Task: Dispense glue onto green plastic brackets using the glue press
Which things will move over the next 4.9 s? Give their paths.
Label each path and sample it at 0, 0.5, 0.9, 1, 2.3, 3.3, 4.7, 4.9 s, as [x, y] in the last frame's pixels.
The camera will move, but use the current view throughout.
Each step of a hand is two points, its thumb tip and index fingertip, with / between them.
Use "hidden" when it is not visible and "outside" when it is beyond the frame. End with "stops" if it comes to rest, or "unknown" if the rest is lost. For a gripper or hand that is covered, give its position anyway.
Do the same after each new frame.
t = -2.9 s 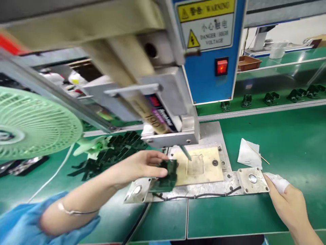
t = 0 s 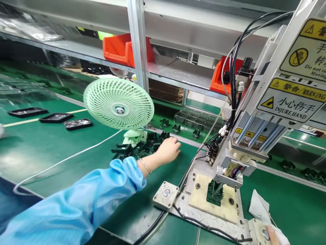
green plastic bracket: [215, 193] [215, 193] [215, 193] [215, 193] [215, 193] [199, 212] hidden hidden
white wiping cloth: hidden hidden [282, 239] [282, 239] [287, 242] [287, 244] outside outside
left hand: [180, 152]/[179, 149] [188, 167]/[186, 167] [186, 162]/[186, 157] [186, 160]/[186, 154] [188, 156]/[184, 153] [214, 203]/[202, 199] unknown

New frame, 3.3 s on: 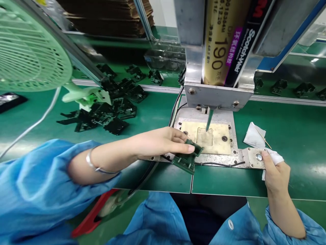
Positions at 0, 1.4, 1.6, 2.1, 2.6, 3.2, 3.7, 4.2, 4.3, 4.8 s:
green plastic bracket: [187, 156] hidden hidden hidden hidden [161, 60] stops
green plastic bracket: hidden hidden hidden hidden [172, 135] [203, 133] stops

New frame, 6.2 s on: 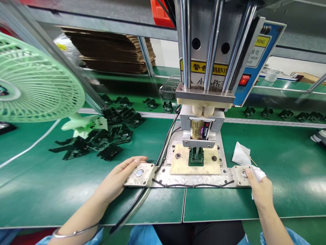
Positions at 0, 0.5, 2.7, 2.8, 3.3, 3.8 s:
green plastic bracket: [196, 157] [196, 157] hidden [190, 182] [200, 221] [197, 233]
white wiping cloth: [259, 174] [259, 173] [261, 175] [261, 175] outside outside
right hand: [245, 168]/[245, 169] [245, 169]/[245, 168] [247, 169]/[247, 169] [249, 169]/[249, 169] [214, 241]/[213, 232] [229, 225]/[233, 215]

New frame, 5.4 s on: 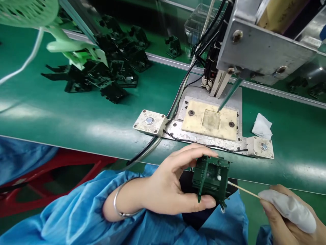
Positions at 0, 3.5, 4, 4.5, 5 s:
wooden cotton swab: [241, 189] [260, 138] [261, 143] hidden hidden
white wiping cloth: [289, 208] [276, 149] [277, 147] [271, 149] [274, 149]
right hand: [259, 203]/[262, 203] [266, 144]/[262, 150] [268, 143]/[263, 146] [261, 143]/[259, 141] [263, 142]/[260, 141]

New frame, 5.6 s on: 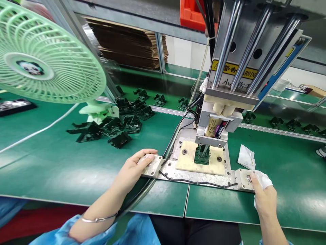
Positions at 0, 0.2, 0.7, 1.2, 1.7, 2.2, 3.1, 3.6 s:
left hand: [156, 154]/[157, 153] [156, 154]/[156, 153] [157, 154]/[156, 154] [156, 154]/[157, 154] [156, 154]/[157, 154] [156, 154]/[157, 154] [157, 154]/[156, 154] [164, 157]/[161, 150]

